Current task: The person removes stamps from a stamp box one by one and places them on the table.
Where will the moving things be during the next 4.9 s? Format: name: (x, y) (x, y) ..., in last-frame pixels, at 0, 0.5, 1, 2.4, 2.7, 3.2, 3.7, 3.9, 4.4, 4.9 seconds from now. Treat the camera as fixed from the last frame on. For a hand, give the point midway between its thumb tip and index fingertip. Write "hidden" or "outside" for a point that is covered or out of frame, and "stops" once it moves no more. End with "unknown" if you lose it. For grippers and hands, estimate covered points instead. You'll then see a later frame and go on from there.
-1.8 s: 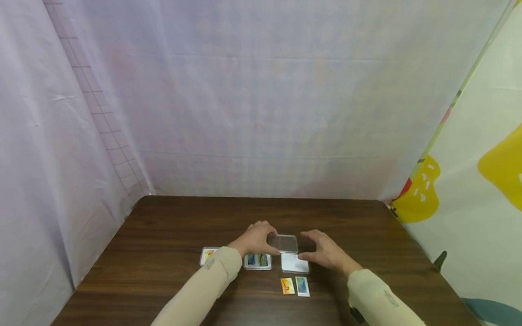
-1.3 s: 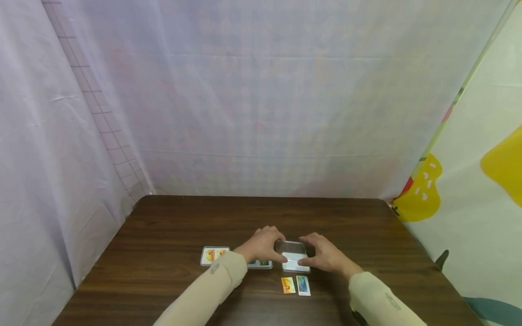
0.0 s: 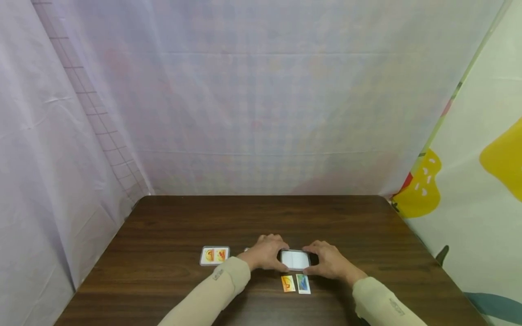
left hand: (295, 257) (295, 257) (295, 257) (294, 253) (290, 248) (270, 245) (256, 248) stops
right hand: (309, 257) (308, 257) (309, 257) (307, 254) (307, 249) (301, 245) (292, 247) (288, 249) (280, 251) (275, 252)

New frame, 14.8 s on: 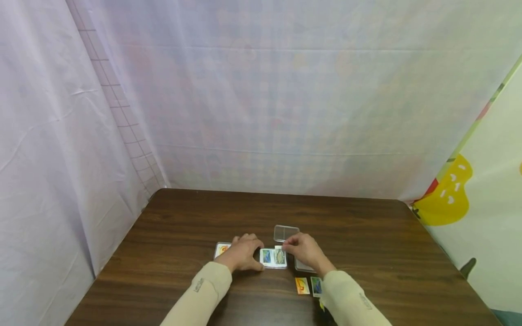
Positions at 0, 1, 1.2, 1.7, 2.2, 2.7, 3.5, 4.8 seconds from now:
green and beige picture stamp: (281, 255) (283, 259) (282, 263) (279, 275) (280, 279) stops
right hand: (290, 245) (294, 249) (293, 252) (290, 263) (290, 266) (289, 268) (289, 261) (288, 255)

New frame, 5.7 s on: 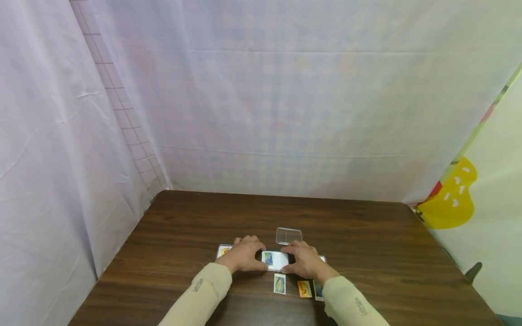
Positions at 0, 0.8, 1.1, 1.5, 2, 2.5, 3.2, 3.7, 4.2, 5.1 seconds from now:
blue landscape stamp: (268, 259) (269, 259) (269, 259) (268, 257) (269, 257) (269, 256) (271, 251) (267, 253) (265, 265) (265, 280)
left hand: (274, 257) (274, 252) (275, 253) (274, 252) (274, 249) (275, 248) (274, 245) (270, 246) (269, 258) (269, 270)

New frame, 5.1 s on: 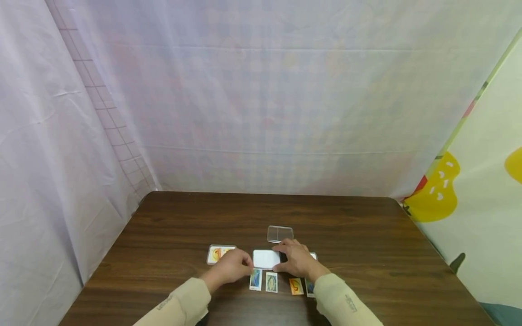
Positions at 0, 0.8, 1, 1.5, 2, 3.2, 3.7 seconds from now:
left hand: (260, 269) (260, 268) (260, 267) (261, 258) (261, 254) (267, 235) (276, 231)
right hand: (280, 256) (280, 256) (280, 255) (279, 253) (281, 252) (296, 231) (295, 230)

